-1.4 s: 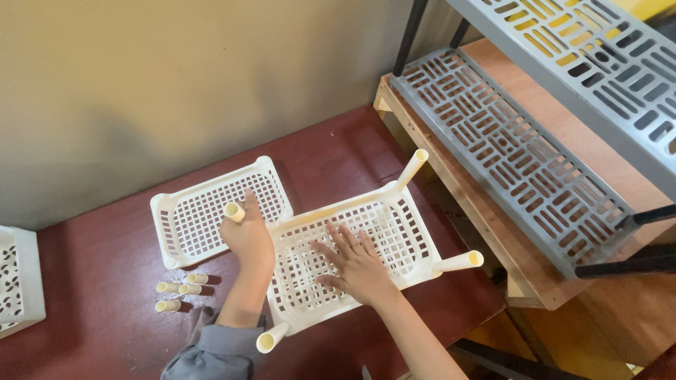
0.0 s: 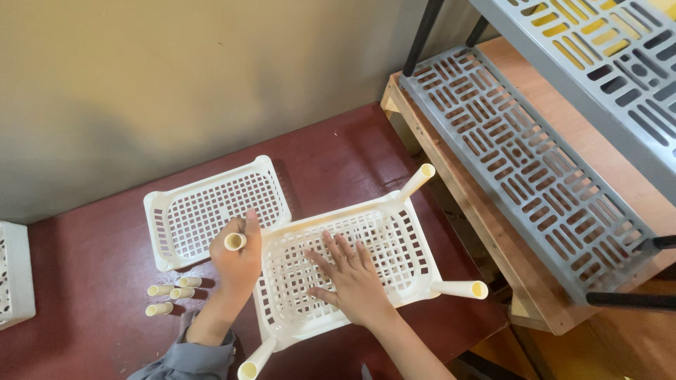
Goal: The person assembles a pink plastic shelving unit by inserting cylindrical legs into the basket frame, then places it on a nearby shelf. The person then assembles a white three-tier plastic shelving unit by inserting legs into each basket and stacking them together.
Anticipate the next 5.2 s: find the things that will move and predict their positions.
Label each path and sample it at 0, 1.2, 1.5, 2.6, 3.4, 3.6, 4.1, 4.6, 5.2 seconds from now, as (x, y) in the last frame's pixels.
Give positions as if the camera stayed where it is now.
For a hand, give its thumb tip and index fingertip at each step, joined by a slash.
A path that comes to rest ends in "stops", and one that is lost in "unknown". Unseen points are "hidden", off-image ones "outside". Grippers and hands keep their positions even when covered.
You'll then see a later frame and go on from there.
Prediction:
white two-tier plastic basket rack: (343, 269) (345, 264) (353, 253) (348, 244) stops
white cylindrical plastic leg: (244, 243) (244, 181) stops
white cylindrical plastic leg: (258, 359) (258, 359) (258, 323) (250, 302) (256, 304) (254, 298) (255, 301) (256, 310) (251, 309)
left hand: (254, 216)/(249, 244) (220, 228)/(232, 220) (233, 318)/(273, 310) (245, 269)/(259, 295) (244, 270)/(262, 291) (259, 266)/(265, 290) (262, 267)/(264, 293) (278, 283)/(273, 312) (251, 274)/(263, 304)
right hand: (308, 292)/(310, 250) (309, 286)/(310, 245) (313, 274)/(316, 234) (308, 264)/(310, 226) (309, 264)/(310, 227) stops

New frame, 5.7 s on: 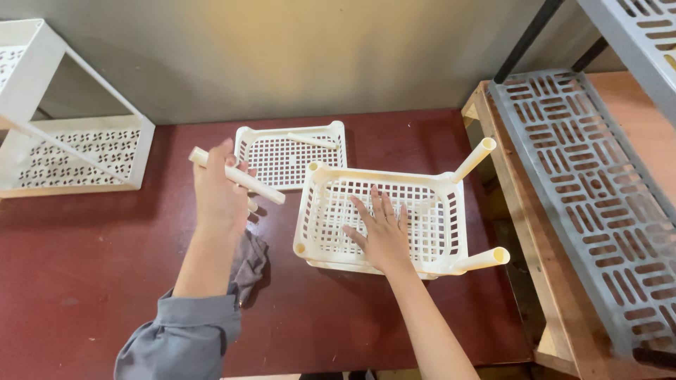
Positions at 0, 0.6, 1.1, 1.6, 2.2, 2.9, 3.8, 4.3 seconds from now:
white cylindrical plastic leg: (238, 176) (274, 173) (298, 150) (294, 146) stops
white cylindrical plastic leg: (483, 260) (483, 260) (483, 260) (483, 260) (476, 248) (479, 246) (485, 235) (493, 236)
left hand: (222, 157)/(222, 163) (267, 167)/(272, 167) (307, 162)/(295, 142) (375, 239)/(372, 195) (387, 262)/(361, 190) (413, 273)/(397, 208) (403, 251)/(400, 203) (402, 252)/(403, 206)
right hand: (344, 228)/(354, 197) (341, 232)/(352, 200) (339, 235)/(352, 203) (399, 239)/(405, 243) (462, 228)/(470, 255) (467, 214)/(463, 242) (460, 209)/(474, 237) (476, 201)/(479, 235)

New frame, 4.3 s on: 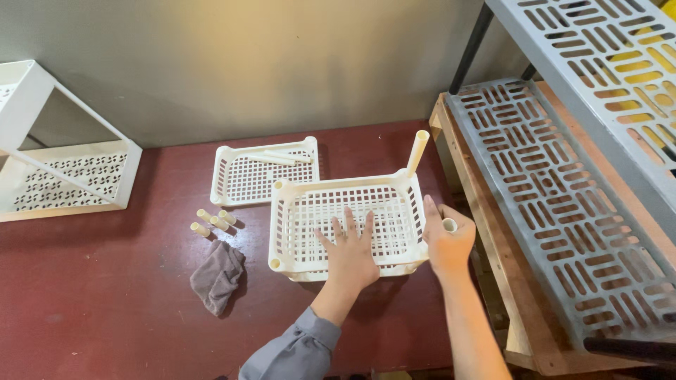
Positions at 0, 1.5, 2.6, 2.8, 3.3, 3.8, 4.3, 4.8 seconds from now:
white two-tier plastic basket rack: (349, 225) (350, 223) (336, 227) (336, 227) (340, 232) (338, 229) (343, 233) (329, 243)
white cylindrical plastic leg: (440, 234) (441, 234) (352, 237) (325, 229) (236, 192) (250, 170) stops
left hand: (369, 257)/(367, 212) (370, 254)/(367, 212) (369, 266)/(364, 221) (326, 229)/(346, 226) (239, 185)/(251, 193) (270, 176)/(279, 173) (321, 208)/(314, 185) (280, 211)/(301, 193)
right hand: (427, 202)/(431, 235) (425, 209)/(436, 236) (404, 214)/(374, 225) (375, 213)/(356, 226) (365, 217)/(351, 229) (354, 221)/(348, 227) (350, 225)/(351, 227) (376, 196)/(395, 191)

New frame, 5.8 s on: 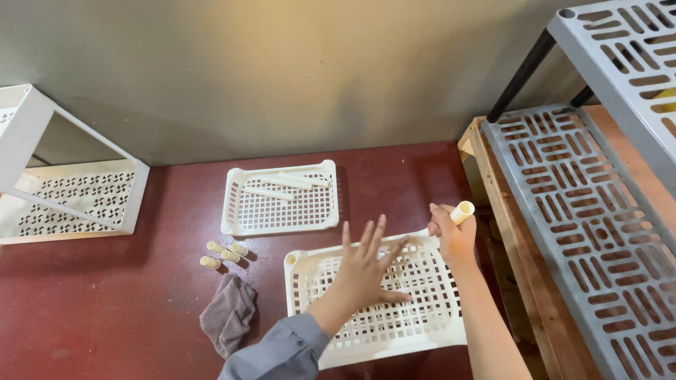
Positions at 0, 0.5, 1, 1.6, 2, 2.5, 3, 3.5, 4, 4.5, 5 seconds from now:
white cylindrical plastic leg: (451, 220) (461, 223) (464, 224) (469, 226) (466, 221) (468, 223) (467, 219) (485, 219) (434, 231) (419, 240) (297, 202)
left hand: (411, 304)/(405, 235) (417, 316)/(421, 246) (416, 318)/(420, 246) (419, 320)/(422, 248) (422, 318)/(424, 247) (420, 318)/(422, 247) (421, 319)/(422, 248) (420, 323)/(426, 252) (420, 273)/(396, 233) (403, 262)/(404, 243) (285, 220)/(278, 202)
right hand: (433, 207)/(444, 228) (431, 224)/(452, 240) (443, 203)/(452, 230) (458, 199)/(453, 222) (432, 226)/(457, 234) (433, 216)/(459, 239) (441, 203)/(455, 231) (456, 207)/(471, 231) (454, 197)/(404, 204) (414, 228)/(396, 214) (376, 250)/(386, 243)

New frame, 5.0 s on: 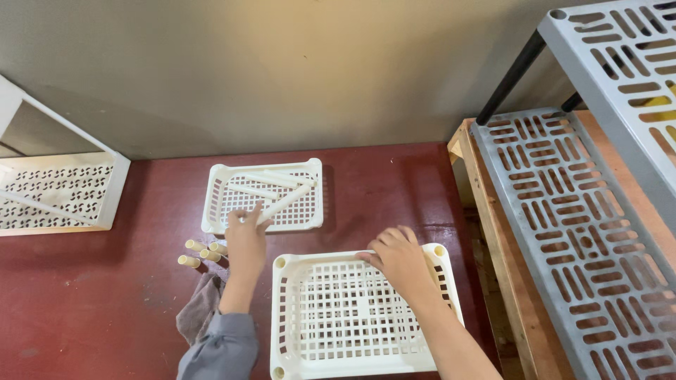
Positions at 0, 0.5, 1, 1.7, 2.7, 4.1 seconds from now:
white two-tier plastic basket rack: (365, 312) (364, 311) (377, 316) (376, 310) (405, 307) (445, 285)
white cylindrical plastic leg: (281, 204) (262, 225) stops
left hand: (269, 221)/(262, 204) (247, 222)/(235, 198) (293, 257)/(298, 264) (312, 258)/(319, 283) (364, 285)/(366, 302) (376, 290)/(362, 312)
right hand: (360, 256)/(371, 249) (359, 256)/(374, 255) (365, 264)/(396, 262) (395, 291)/(399, 254) (414, 291)/(404, 289) (399, 309)/(401, 311)

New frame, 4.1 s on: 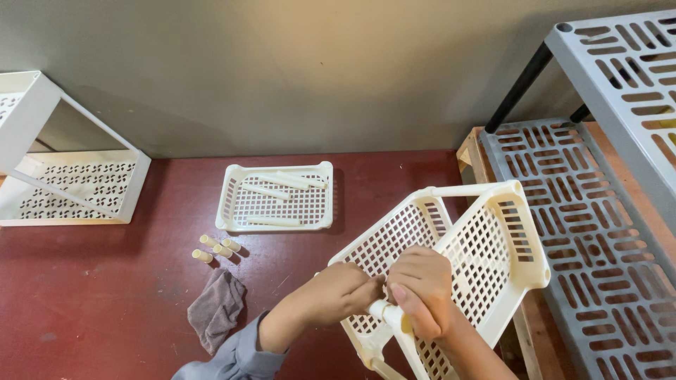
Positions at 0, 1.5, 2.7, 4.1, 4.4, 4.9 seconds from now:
white two-tier plastic basket rack: (444, 277) (427, 289) (395, 257) (408, 250) (396, 259) (407, 232)
left hand: (378, 282)/(364, 303) (365, 253)/(368, 276) (382, 285)/(366, 274) (388, 307)/(373, 306) (375, 341)/(354, 329) (372, 247)/(353, 243)
right hand: (398, 293)/(401, 297) (412, 247)/(405, 265) (391, 311)/(401, 222) (421, 282)/(400, 239) (417, 300)/(392, 254) (409, 255)/(399, 221)

